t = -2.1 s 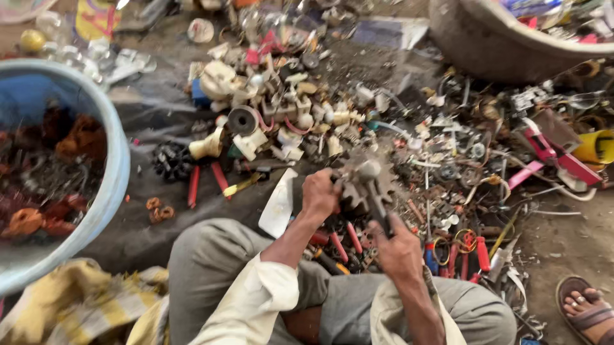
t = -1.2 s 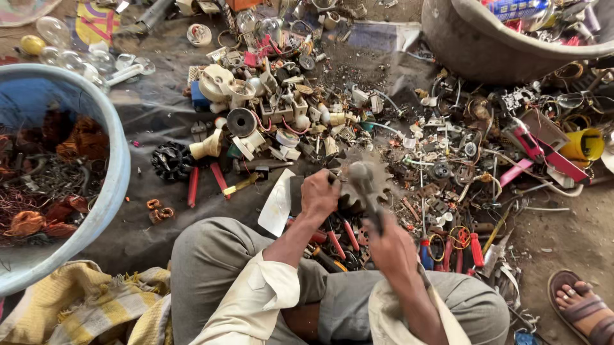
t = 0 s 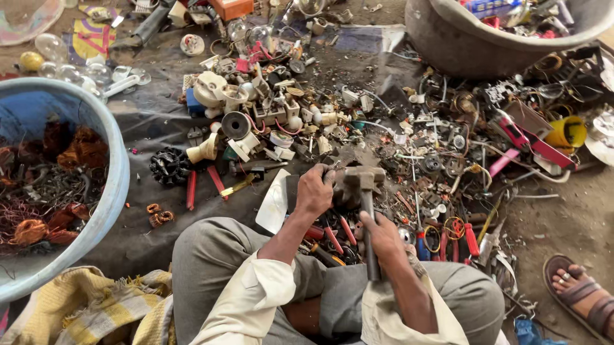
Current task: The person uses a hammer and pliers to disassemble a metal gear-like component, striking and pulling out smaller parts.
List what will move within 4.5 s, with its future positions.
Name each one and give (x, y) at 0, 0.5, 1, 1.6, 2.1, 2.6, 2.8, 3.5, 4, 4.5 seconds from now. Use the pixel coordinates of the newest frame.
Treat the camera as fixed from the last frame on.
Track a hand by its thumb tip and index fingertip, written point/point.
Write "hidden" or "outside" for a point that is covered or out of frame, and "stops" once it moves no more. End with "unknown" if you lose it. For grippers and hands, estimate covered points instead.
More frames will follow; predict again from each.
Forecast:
small dark part with metal pin: (332, 170) (350, 209) (344, 215) (339, 213) (351, 215) (347, 213) (346, 214) (344, 202) (343, 212) hidden
left hand: (333, 171)/(331, 172) (347, 210)/(348, 211) (340, 214)/(336, 215) (334, 213)/(334, 216) (345, 217)/(347, 220) (344, 216)/(343, 218) (342, 215)/(342, 218) (336, 207)/(337, 202) (341, 206)/(341, 201) (332, 182)/(335, 183)
right hand: (363, 213)/(362, 216) (359, 209)/(357, 203) (352, 219)/(349, 213) (348, 222)/(347, 215) (357, 222)/(355, 217) (354, 224)/(353, 217) (355, 223)/(353, 216) (367, 217)/(368, 207) (349, 215)/(347, 207) (469, 167)/(474, 161)

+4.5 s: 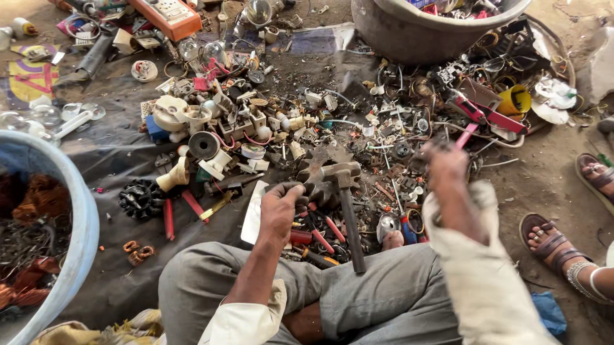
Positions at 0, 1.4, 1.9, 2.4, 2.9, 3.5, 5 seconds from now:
pliers with red and black handles: (321, 227) (321, 227) (321, 227) (321, 227) (300, 215) (320, 205) (288, 221)
round brass bulb cap: hidden hidden (288, 181) (299, 207) (253, 194) (244, 186) (261, 182)
left hand: (299, 186)/(303, 187) (237, 85)/(238, 86) (279, 181)/(286, 172) (284, 192)/(300, 195) (249, 175)/(257, 177) (207, 168)/(245, 171) (223, 163)/(251, 176)
right hand: (423, 147)/(427, 140) (305, 211)/(311, 187) (313, 206)/(317, 189) (300, 220)/(302, 202) (302, 226)/(310, 227) (326, 240)/(319, 225) (297, 249)/(292, 233)

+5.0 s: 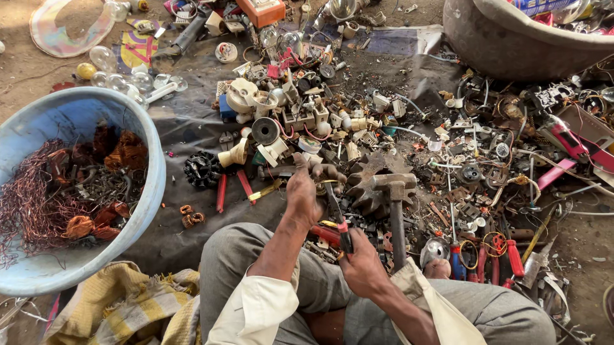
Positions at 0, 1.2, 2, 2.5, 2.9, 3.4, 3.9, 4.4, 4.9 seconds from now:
pliers with red and black handles: (341, 225) (345, 250) stops
round brass bulb cap: (325, 182) (366, 205) (348, 201) (373, 201) (500, 101) hidden hidden hidden hidden
small black socket piece: hidden hidden hidden hidden hidden (355, 123) (364, 92) (379, 218) (373, 207)
left hand: (294, 155)/(317, 174) (358, 197)/(362, 190) (322, 165)/(361, 172) (360, 191)/(364, 183) (316, 165)/(316, 162) (302, 164)/(302, 160) (308, 158)/(310, 156) (378, 203)/(377, 206) (370, 198)/(368, 202)
right hand: (345, 257)/(343, 239) (374, 211)/(370, 206) (354, 215)/(362, 192) (379, 203)/(376, 195) (493, 108)/(493, 104) (351, 128)/(355, 122) (358, 95)/(360, 101) (377, 221)/(372, 222) (373, 216)/(372, 211)

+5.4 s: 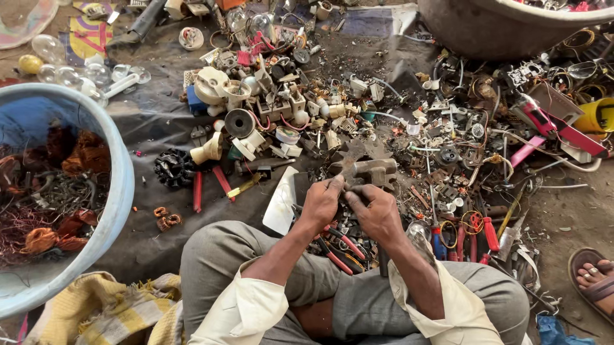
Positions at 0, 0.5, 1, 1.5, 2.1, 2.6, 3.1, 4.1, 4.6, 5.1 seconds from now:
small black socket piece: (344, 190) (344, 185) (331, 174) (345, 183) (341, 186) (341, 182) (339, 185) hidden hidden hidden
left hand: (340, 176)/(346, 191) (337, 172)/(347, 190) (324, 163)/(339, 180) (344, 170)/(344, 173) (338, 170)/(335, 183) (336, 167)/(335, 180) (330, 163)/(335, 174) (310, 156)/(312, 159) (290, 143)/(290, 146) (205, 137)/(211, 134)
right hand: (349, 195)/(351, 188) (349, 191)/(351, 183) (358, 184)/(353, 181) (347, 189)/(341, 194) (344, 195)/(341, 193) (344, 193)/(343, 186) (353, 188)/(351, 183) (354, 198)/(351, 190) (312, 198)/(313, 194) (338, 192)/(333, 186)

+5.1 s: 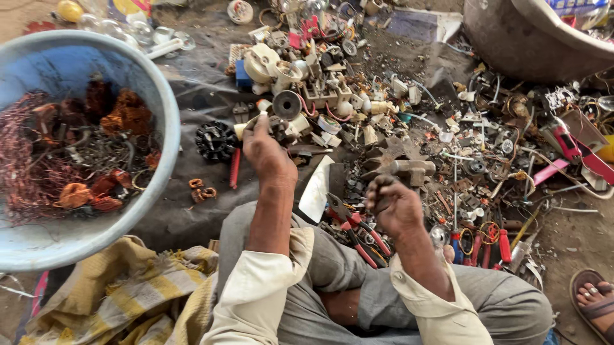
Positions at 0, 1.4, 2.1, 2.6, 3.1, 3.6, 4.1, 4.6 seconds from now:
thin wire piece: hidden hidden hidden (358, 131) (399, 201) (405, 215) (434, 217) hidden
left hand: (261, 117)/(265, 114) (288, 101)/(289, 101) (331, 87)/(326, 86) (367, 134)/(365, 127) (381, 194)/(382, 194) (388, 213)/(389, 212) (377, 203)/(384, 200) (380, 190)/(380, 182)
right hand: (377, 190)/(373, 184) (419, 203)/(428, 194) (412, 204)/(425, 194) (428, 198)/(439, 184) (421, 211)/(419, 208) (428, 213)/(425, 211) (434, 219)/(434, 215) (486, 183)/(487, 180)

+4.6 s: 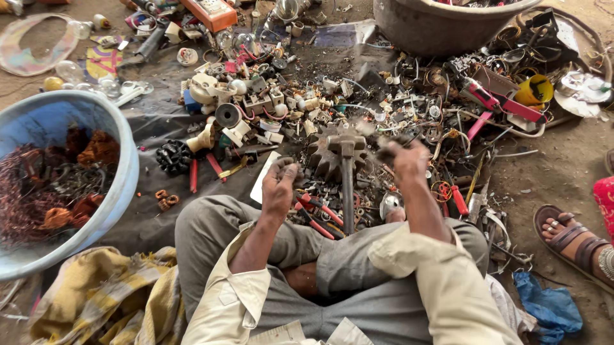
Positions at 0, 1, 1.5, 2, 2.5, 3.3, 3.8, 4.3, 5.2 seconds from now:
left hand: (294, 167)/(295, 161) (303, 165)/(301, 165) (303, 166)/(301, 166) (297, 157)/(304, 163) (293, 153)/(299, 164) (268, 151)/(276, 165) (270, 155)/(281, 168) (265, 149)/(272, 157) (292, 158)/(300, 166)
right hand: (386, 143)/(388, 140) (377, 139)/(379, 132) (376, 131)/(378, 127) (329, 177)/(326, 175) (345, 167)/(342, 166) (302, 197)/(303, 186) (322, 186)/(317, 186) (302, 207)/(301, 200) (314, 189)/(314, 184)

